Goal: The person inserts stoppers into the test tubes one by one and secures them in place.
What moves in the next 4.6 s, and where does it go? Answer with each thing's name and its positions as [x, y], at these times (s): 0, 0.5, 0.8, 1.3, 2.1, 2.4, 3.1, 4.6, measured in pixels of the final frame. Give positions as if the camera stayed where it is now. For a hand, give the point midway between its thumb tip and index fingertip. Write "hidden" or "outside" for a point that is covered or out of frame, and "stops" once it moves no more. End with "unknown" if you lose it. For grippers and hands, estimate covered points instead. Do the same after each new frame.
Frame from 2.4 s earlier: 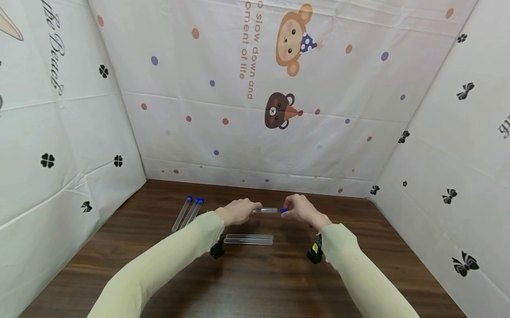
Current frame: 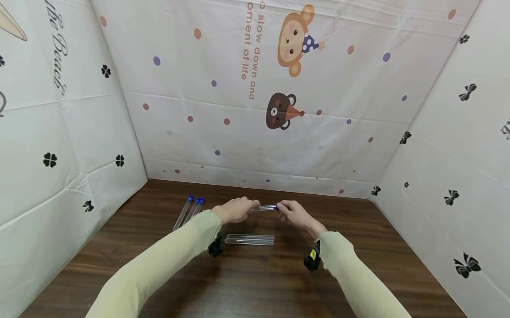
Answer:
left hand: [254, 213] [258, 212] [258, 212] [255, 214] [264, 213] [261, 213] [262, 210] [264, 209]

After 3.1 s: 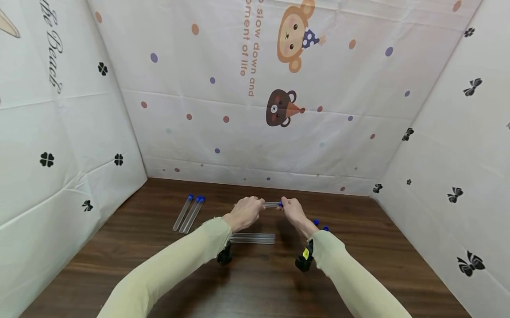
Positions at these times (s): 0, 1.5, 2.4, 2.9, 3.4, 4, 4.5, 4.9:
clear test tube: [265, 205] [267, 204] [244, 195] [224, 196] [211, 202] [203, 208] [201, 211] hidden
blue stopper: [281, 204] [283, 202] [257, 183] [236, 179] [221, 184] [213, 190] [212, 193] [209, 193]
left hand: [263, 209] [264, 208] [245, 198] [228, 195] [214, 198] [207, 204] [206, 209] [205, 209]
right hand: [283, 205] [285, 202] [300, 202] [309, 195] [316, 194] [318, 199] stops

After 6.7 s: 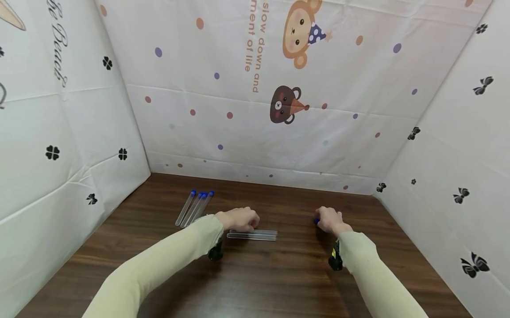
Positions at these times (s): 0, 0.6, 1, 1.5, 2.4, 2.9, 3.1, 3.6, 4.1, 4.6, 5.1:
clear test tube: [253, 232] [254, 230] [259, 218] [259, 208] [260, 207] [263, 208] [264, 210] [265, 210] [264, 208] stops
blue stopper: [316, 221] [316, 221] [312, 214] [308, 202] [292, 205] [287, 208] [284, 209] [283, 209] [279, 207] stops
left hand: [255, 233] [252, 231] [255, 221] [255, 212] [255, 211] [257, 213] [259, 214] [261, 214] [259, 214] stops
right hand: [320, 222] [320, 226] [315, 218] [309, 207] [293, 209] [288, 213] [286, 214] [284, 214] [281, 210] stops

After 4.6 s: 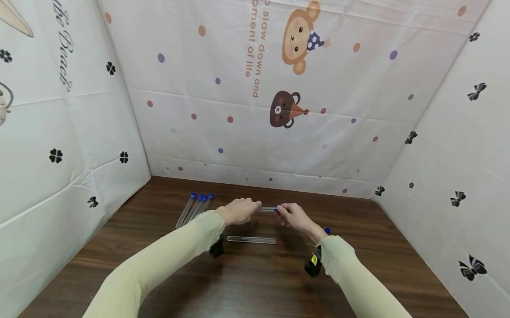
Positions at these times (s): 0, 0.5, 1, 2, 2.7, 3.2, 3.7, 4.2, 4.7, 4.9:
clear test tube: [261, 209] [261, 208] [262, 208] [264, 208] [266, 206] [265, 204] [242, 199] [221, 202] [212, 207] [210, 209]
blue stopper: [277, 209] [276, 207] [277, 206] [279, 207] [280, 206] [280, 201] [256, 187] [233, 184] [223, 190] [221, 192]
left hand: [257, 215] [255, 215] [256, 214] [259, 214] [265, 213] [263, 211] [247, 201] [226, 199] [218, 205] [219, 199]
right hand: [280, 214] [278, 211] [280, 209] [283, 210] [283, 208] [285, 203] [302, 202] [315, 203] stops

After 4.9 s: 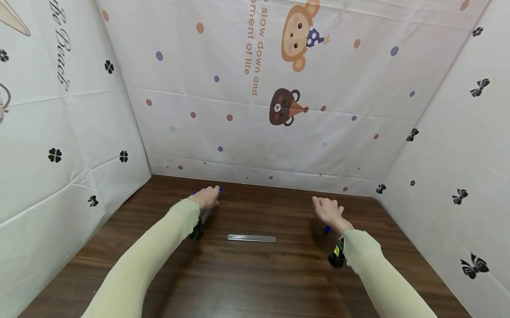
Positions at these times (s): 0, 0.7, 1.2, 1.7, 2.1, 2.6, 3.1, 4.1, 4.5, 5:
clear test tube: [252, 238] [252, 238] [252, 238] [252, 238] [252, 238] [253, 239] [259, 218] [264, 199] stops
blue stopper: [328, 229] [328, 229] [328, 229] [328, 229] [323, 224] [319, 219] [314, 214] [290, 200] [285, 200] [285, 200]
left hand: [218, 197] [216, 202] [216, 204] [228, 204] [253, 233] [255, 245] [257, 224] [261, 204] [262, 205] [264, 205]
right hand: [316, 204] [316, 206] [319, 213] [327, 224] [329, 233] [329, 231] [316, 220] [293, 204] [289, 203] [287, 203]

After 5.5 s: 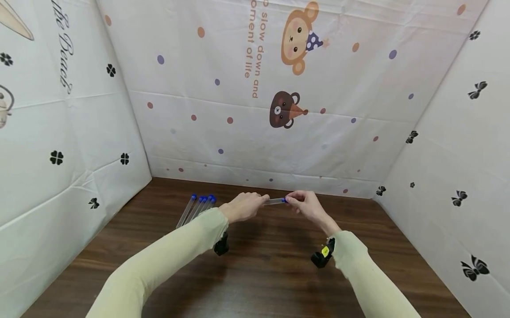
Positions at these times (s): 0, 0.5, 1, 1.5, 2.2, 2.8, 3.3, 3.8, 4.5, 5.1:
clear test tube: [267, 202] [268, 203] [268, 203] [268, 204] [267, 206] [269, 205] [267, 204] [268, 206] [266, 206] [250, 198]
blue stopper: [284, 200] [284, 202] [284, 203] [284, 203] [284, 205] [285, 203] [284, 204] [284, 205] [282, 204] [263, 189]
left hand: [265, 207] [263, 208] [262, 208] [263, 208] [263, 211] [269, 211] [268, 210] [267, 212] [265, 212] [251, 204]

